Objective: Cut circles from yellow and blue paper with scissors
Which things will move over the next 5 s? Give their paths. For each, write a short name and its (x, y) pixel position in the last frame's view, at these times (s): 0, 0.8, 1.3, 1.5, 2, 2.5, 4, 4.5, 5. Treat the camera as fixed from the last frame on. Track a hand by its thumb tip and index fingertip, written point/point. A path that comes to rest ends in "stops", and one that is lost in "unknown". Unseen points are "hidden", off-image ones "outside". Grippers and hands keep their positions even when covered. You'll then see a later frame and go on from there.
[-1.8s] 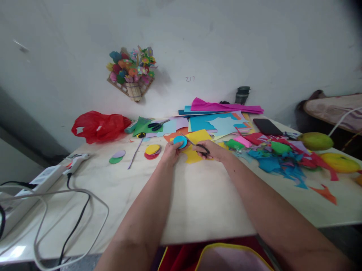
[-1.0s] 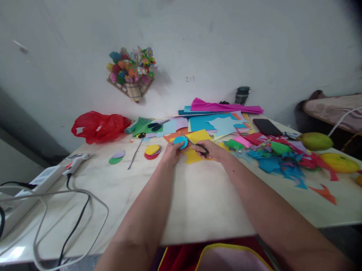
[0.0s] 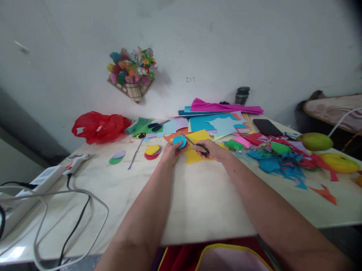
black-handled scissors: (197, 146) (198, 147) (199, 147) (200, 148) (200, 148) (200, 147) (200, 150) (201, 155) (200, 155)
blue paper circle: (179, 142) (182, 143) (182, 143) (183, 144) (183, 144) (183, 144) (183, 143) (186, 142) (189, 144)
left hand: (184, 142)/(183, 140) (188, 143)/(186, 142) (187, 144)/(186, 142) (187, 144)/(185, 143) (188, 145)/(188, 143) (188, 145)/(187, 143) (188, 140)/(188, 145) (188, 140)/(188, 147) (191, 140)/(189, 149)
right hand: (191, 149)/(197, 151) (190, 149)/(197, 151) (192, 149)/(197, 152) (192, 148)/(198, 152) (192, 149)/(198, 152) (191, 149)/(198, 152) (201, 153)/(202, 153) (197, 150)/(199, 152) (188, 142)/(195, 145)

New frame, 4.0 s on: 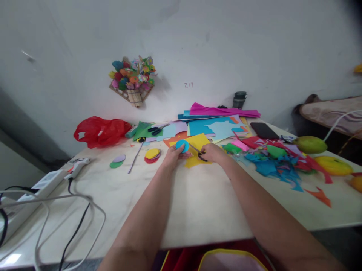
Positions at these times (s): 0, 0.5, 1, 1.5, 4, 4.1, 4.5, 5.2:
black-handled scissors: (199, 153) (199, 158) (205, 157) stops
blue paper circle: (182, 147) (185, 146) (188, 147) (194, 144) (189, 154) (189, 153) (189, 153) (195, 150)
yellow paper sheet: (195, 145) (195, 145) (195, 145) (195, 145) (192, 145) (191, 144) (191, 144) (184, 131)
yellow paper circle: hidden hidden (188, 154) (150, 154) stops
left hand: (187, 143)/(187, 149) (187, 143)/(187, 150) (190, 144)/(188, 152) (162, 141)/(163, 147) (171, 144)/(167, 143) (171, 145)/(167, 143) (174, 144)/(171, 145) (170, 128)/(170, 131)
right hand: (200, 157)/(201, 156) (195, 153)/(198, 155) (187, 146)/(194, 149) (196, 142)/(199, 146) (193, 151)/(192, 151) (193, 151)/(193, 151) (193, 151)/(193, 151) (200, 149)/(199, 149)

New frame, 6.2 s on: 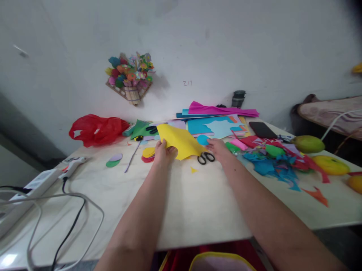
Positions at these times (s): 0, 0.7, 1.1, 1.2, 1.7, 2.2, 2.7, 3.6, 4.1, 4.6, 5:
blue paper circle: (203, 140) (196, 142) (197, 137) (199, 137) (192, 146) stops
yellow paper sheet: (180, 142) (176, 139) (181, 132) (188, 134) (184, 142) (184, 142) (183, 141) (185, 138) (182, 142) stops
left hand: (166, 137)/(164, 141) (162, 136)/(167, 130) (149, 136)/(164, 133) (155, 134)/(170, 135) (183, 141)/(184, 139) (185, 142)/(184, 140) (189, 146)/(184, 141) (190, 144)/(185, 140) (189, 146)/(183, 142) stops
right hand: (205, 140)/(208, 139) (197, 141)/(198, 141) (197, 138)/(203, 140) (199, 138)/(205, 139) (192, 146)/(197, 146) (192, 147)/(197, 147) (192, 148)/(196, 146) (193, 139)/(193, 143) (188, 144)/(197, 147) (190, 146)/(198, 147) (191, 146)/(197, 146)

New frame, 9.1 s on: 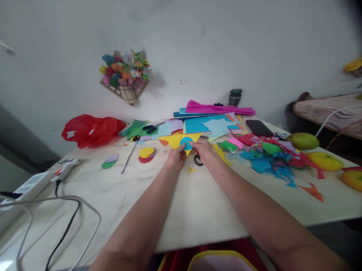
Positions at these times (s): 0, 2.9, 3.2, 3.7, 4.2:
black-handled scissors: (199, 159) (202, 148) stops
blue paper circle: (187, 144) (176, 143) (178, 143) stops
left hand: (186, 143)/(183, 141) (175, 140)/(171, 137) (178, 141)/(174, 138) stops
right hand: (186, 140)/(192, 145) (198, 151)/(205, 154) (192, 151)/(200, 153) stops

